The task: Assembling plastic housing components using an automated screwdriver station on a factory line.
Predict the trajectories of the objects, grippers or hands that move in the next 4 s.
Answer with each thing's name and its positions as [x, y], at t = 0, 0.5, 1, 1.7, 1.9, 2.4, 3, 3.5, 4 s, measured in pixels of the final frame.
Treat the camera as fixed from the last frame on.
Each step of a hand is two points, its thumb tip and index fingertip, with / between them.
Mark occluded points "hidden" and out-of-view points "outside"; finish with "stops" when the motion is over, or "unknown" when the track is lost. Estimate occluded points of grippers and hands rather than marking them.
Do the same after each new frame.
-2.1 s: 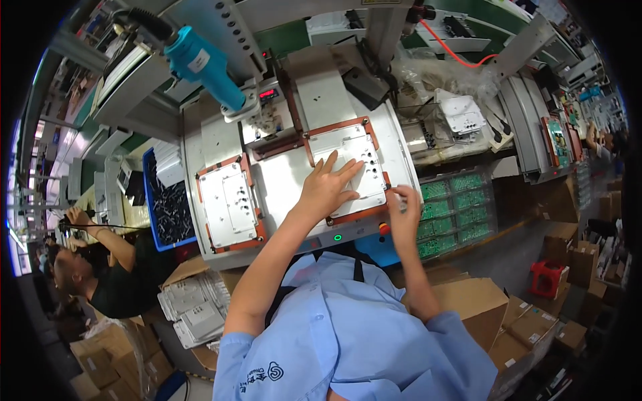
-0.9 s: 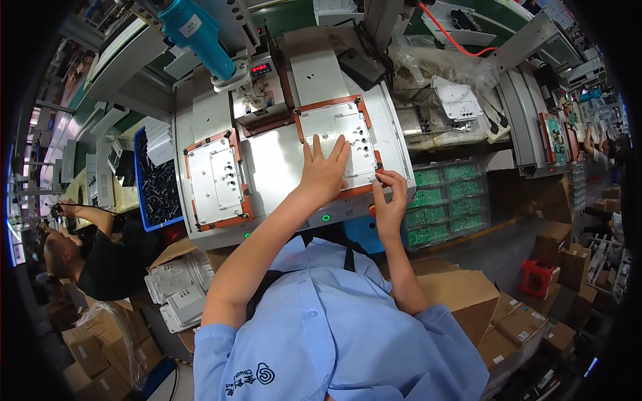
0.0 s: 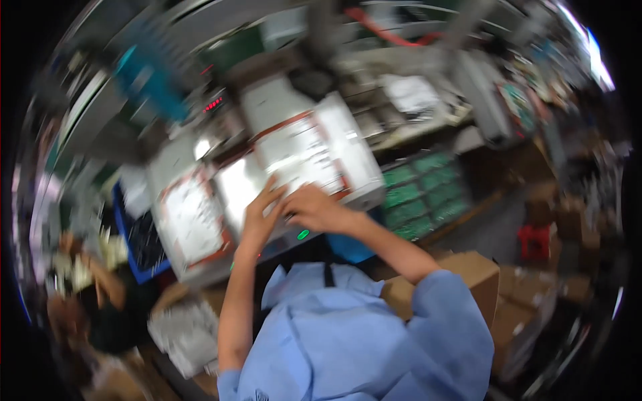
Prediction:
left hand: [281, 204]/[282, 188] [268, 202]/[274, 185] [269, 206]/[274, 185] [206, 254]/[197, 236] [216, 254]/[206, 236] [197, 260]/[185, 245] [203, 263]/[191, 243] [201, 259]/[193, 239] [204, 258]/[192, 238]
right hand: [292, 225]/[288, 215] [277, 225]/[279, 216] [280, 224]/[281, 213] [282, 221]/[283, 211] [302, 218]/[300, 209] [246, 230]/[248, 213] [227, 237]/[231, 218] [226, 235]/[227, 213] [225, 237]/[226, 214]

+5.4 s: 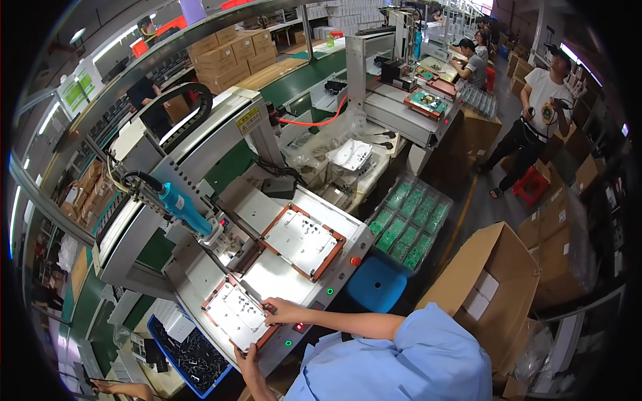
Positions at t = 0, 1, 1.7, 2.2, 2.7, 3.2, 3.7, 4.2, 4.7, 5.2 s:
left hand: [253, 345]/[236, 338] [253, 346]/[236, 339] [252, 346]/[236, 339] [251, 347]/[235, 340] [251, 347]/[237, 339] [252, 346]/[238, 341] [260, 346]/[242, 337] outside outside [227, 345]/[222, 341]
right hand: [265, 324]/[261, 305] [265, 325]/[260, 307] [266, 320]/[262, 306] [265, 322]/[260, 307] [264, 323]/[259, 306] [264, 323]/[260, 309] [278, 313]/[275, 301] [293, 303]/[290, 299] [283, 312]/[281, 310] [274, 315]/[266, 301]

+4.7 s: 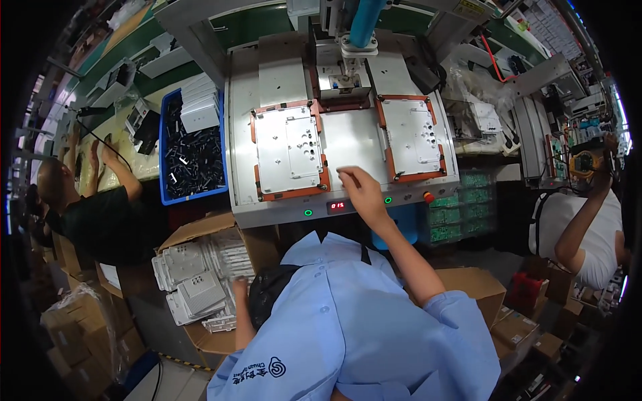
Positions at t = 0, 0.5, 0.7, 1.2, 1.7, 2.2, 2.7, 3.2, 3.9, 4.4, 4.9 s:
white plastic housing panel: [288, 149] [288, 149] [288, 149] [297, 144] [281, 132] [521, 122] [493, 119] stops
left hand: [248, 275]/[245, 277] [250, 163]/[247, 153] [268, 156]/[261, 148] [270, 158]/[265, 150] [254, 156]/[254, 149] [252, 161]/[250, 152] [249, 163]/[246, 157] [254, 163]/[247, 154] [257, 157]/[253, 150] [259, 152]/[258, 144] [257, 151]/[257, 144]
right hand: [341, 179]/[339, 174] [328, 173]/[334, 154] [323, 152]/[333, 141] [325, 112]/[333, 103] [290, 156]/[301, 143] [510, 139]/[510, 136] [483, 125]/[485, 138] [473, 163]/[473, 164] [447, 194]/[447, 192] [444, 205]/[445, 202] [439, 207]/[439, 203]

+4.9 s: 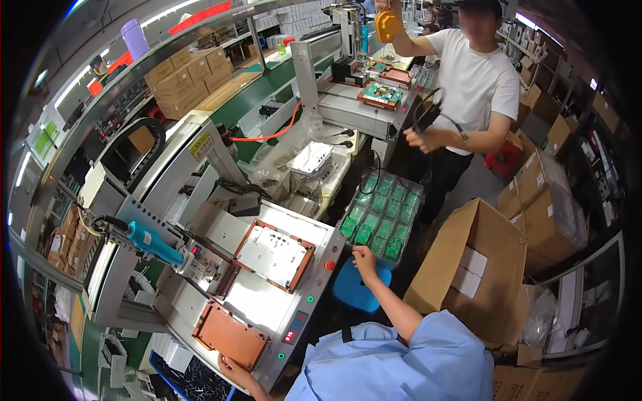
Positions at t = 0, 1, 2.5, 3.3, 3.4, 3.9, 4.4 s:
right hand: [355, 251]/[353, 248] [346, 259]/[345, 256] stops

